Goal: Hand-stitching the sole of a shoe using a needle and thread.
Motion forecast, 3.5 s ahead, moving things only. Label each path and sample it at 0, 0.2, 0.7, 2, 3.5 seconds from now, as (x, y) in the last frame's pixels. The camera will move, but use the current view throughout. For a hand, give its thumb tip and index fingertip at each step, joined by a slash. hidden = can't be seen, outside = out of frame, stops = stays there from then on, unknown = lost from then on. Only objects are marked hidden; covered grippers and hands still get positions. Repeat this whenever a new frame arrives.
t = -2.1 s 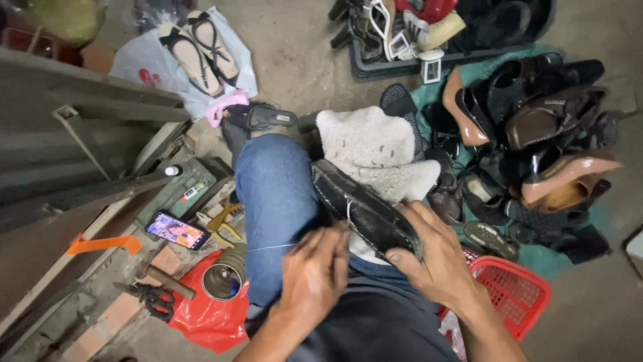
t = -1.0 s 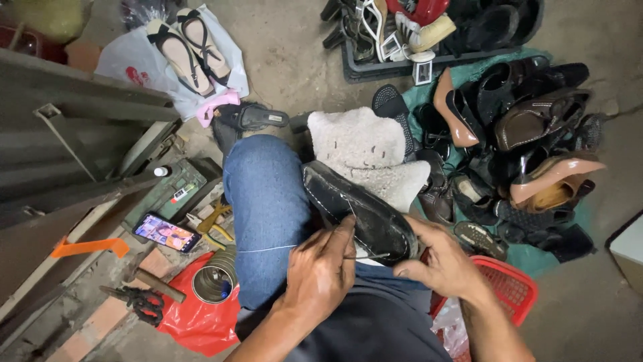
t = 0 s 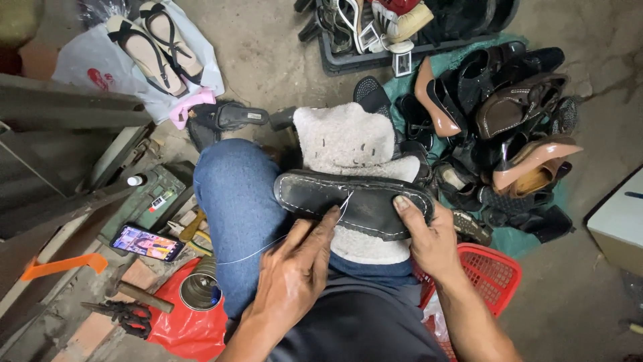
black shoe with white stitching: (354, 204) (354, 205) (344, 211) (316, 210) (298, 208)
wooden-handled stitching awl: (343, 206) (342, 205) (324, 212) hidden hidden
white thread: (256, 253) (257, 252) (327, 209) (306, 227) (313, 207)
left hand: (324, 239)/(335, 209) (324, 240)/(335, 208) (300, 247)/(317, 221) (297, 223)/(310, 208) (286, 218)/(283, 224)
right hand: (401, 202)/(399, 214) (401, 203)/(396, 209) (363, 242)/(374, 208) (319, 245)/(330, 205) (331, 211)/(322, 206)

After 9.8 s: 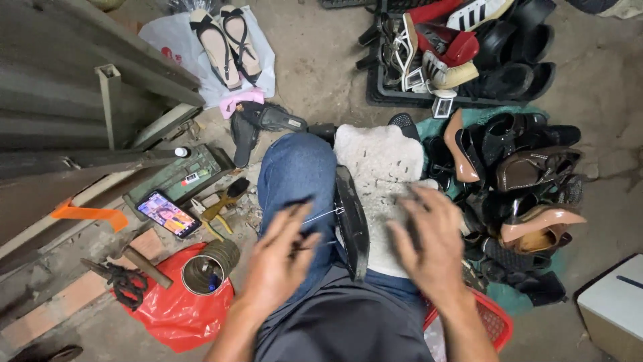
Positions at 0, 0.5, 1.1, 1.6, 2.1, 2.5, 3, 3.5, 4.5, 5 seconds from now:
black shoe with white stitching: (352, 223) (367, 222) (377, 219) (381, 219) (382, 219) (382, 218) (378, 218) (362, 213) (345, 225) (346, 225)
wooden-handled stitching awl: (298, 241) (350, 255) (363, 256) (356, 223) (370, 219) (372, 218) (369, 219) (365, 217) (358, 212) (349, 217)
white thread: (321, 215) (295, 236) (296, 234) (282, 231) (292, 230) (292, 230) (292, 230) (320, 227) (380, 221) (372, 218)
left hand: (312, 243)/(307, 203) (346, 252)/(360, 224) (362, 249)/(374, 221) (341, 241)/(353, 212) (348, 249)/(365, 224) (349, 251)/(368, 223) (346, 253)/(365, 224) (346, 229)/(365, 211) (337, 220)/(339, 216) (330, 228)/(324, 222)
right hand: (387, 224)/(398, 199) (461, 207)/(453, 236) (423, 270)/(396, 238) (421, 248)/(418, 232) (415, 236)/(409, 249) (415, 236)/(405, 245) (403, 242)/(395, 237) (371, 253)/(386, 220) (397, 242)/(387, 247) (375, 226)/(369, 200)

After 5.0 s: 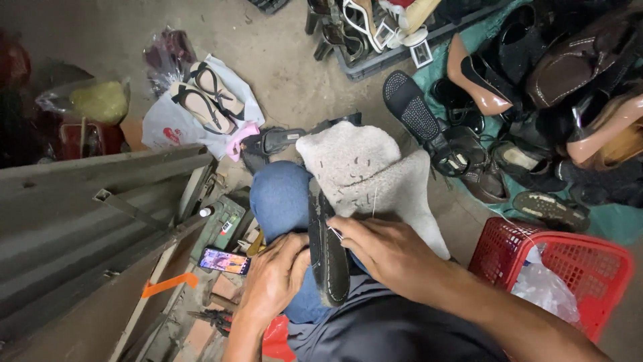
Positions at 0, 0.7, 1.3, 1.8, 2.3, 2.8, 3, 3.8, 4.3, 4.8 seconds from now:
black shoe with white stitching: (328, 242) (326, 241) (341, 227) (349, 225) (347, 226) (350, 228) (343, 234) (361, 221) (363, 216) (363, 215)
wooden-handled stitching awl: (332, 231) (270, 282) (308, 259) (289, 311) (205, 313) (338, 266) (347, 279) (369, 270) (328, 234) (348, 230)
white thread: (338, 234) (305, 237) (325, 234) (317, 247) (315, 239) (282, 272) (295, 266) (292, 269) (265, 278) (273, 278)
left hand: (312, 251)/(311, 244) (292, 266)/(294, 265) (317, 248)/(316, 258) (313, 307)/(306, 311) (217, 311)/(209, 308) (334, 270)/(340, 252) (344, 271)/(347, 248) (362, 268)/(364, 236) (319, 266)/(319, 236) (338, 268)/(343, 238)
right hand: (343, 241)/(328, 218) (371, 332)/(377, 337) (360, 289)/(370, 229) (369, 288)/(377, 233) (371, 288)/(378, 233) (367, 287)/(374, 237) (448, 209)/(437, 208) (387, 271)/(389, 225) (400, 234)/(406, 239) (405, 230)/(395, 229)

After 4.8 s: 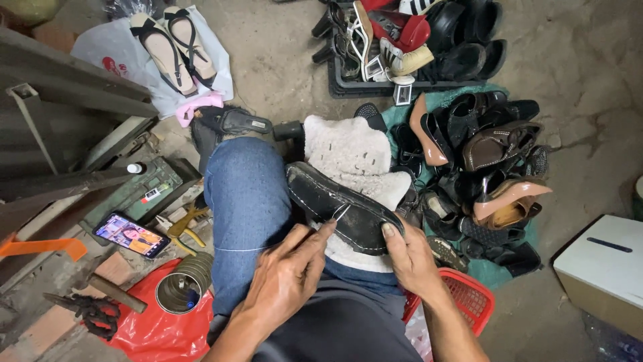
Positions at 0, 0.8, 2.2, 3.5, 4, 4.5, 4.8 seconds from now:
black shoe with white stitching: (345, 209) (332, 211) (353, 219) (309, 220) (315, 219) (313, 221) (308, 220)
wooden-handled stitching awl: (337, 216) (327, 214) (371, 230) (320, 207) (323, 206) (246, 236) (224, 252)
white thread: (243, 249) (328, 212) (347, 233) (340, 203) (352, 202) (327, 211) (285, 226)
left hand: (318, 251)/(334, 221) (298, 248)/(326, 221) (304, 277)/(311, 222) (291, 225)/(301, 212) (304, 224)/(308, 209) (271, 236)/(250, 241) (246, 251)/(220, 267)
right hand: (387, 228)/(370, 228) (350, 245)/(354, 212) (404, 228)/(411, 247) (346, 215)/(351, 204) (354, 214)/(340, 208) (347, 222)/(342, 203) (367, 237)/(352, 229)

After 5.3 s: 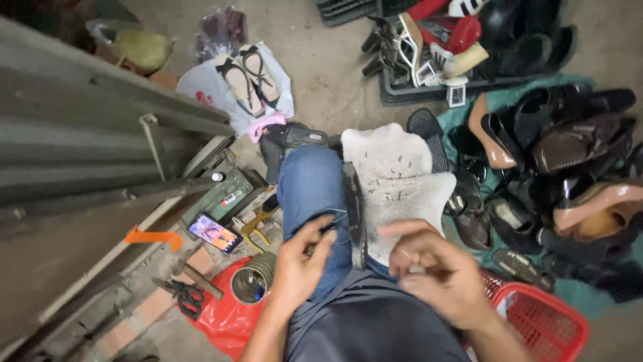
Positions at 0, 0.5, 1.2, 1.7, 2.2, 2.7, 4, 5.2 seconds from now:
black shoe with white stitching: (355, 216) (373, 213) (378, 211) (373, 214) (363, 216) (373, 216) (386, 207) (374, 206)
wooden-handled stitching awl: (312, 245) (354, 231) (299, 275) (217, 274) (352, 259) (370, 263) (384, 213) hidden
white thread: (336, 214) (354, 222) (342, 231) (325, 227) (309, 241) (304, 239) (299, 237) hidden
left hand: (333, 235)/(333, 218) (352, 240)/(340, 264) (313, 281)/(306, 286) (224, 271)/(220, 259) (346, 254)/(353, 232) (369, 253)/(371, 225) (363, 241)/(379, 214) (357, 230)/(374, 210)
right hand: (393, 280)/(396, 258) (387, 257)/(410, 243) (404, 253)/(433, 257) (394, 259)/(420, 260) (430, 238)/(431, 244) (480, 252)/(452, 242) (431, 232)/(420, 233) (387, 238)/(393, 210)

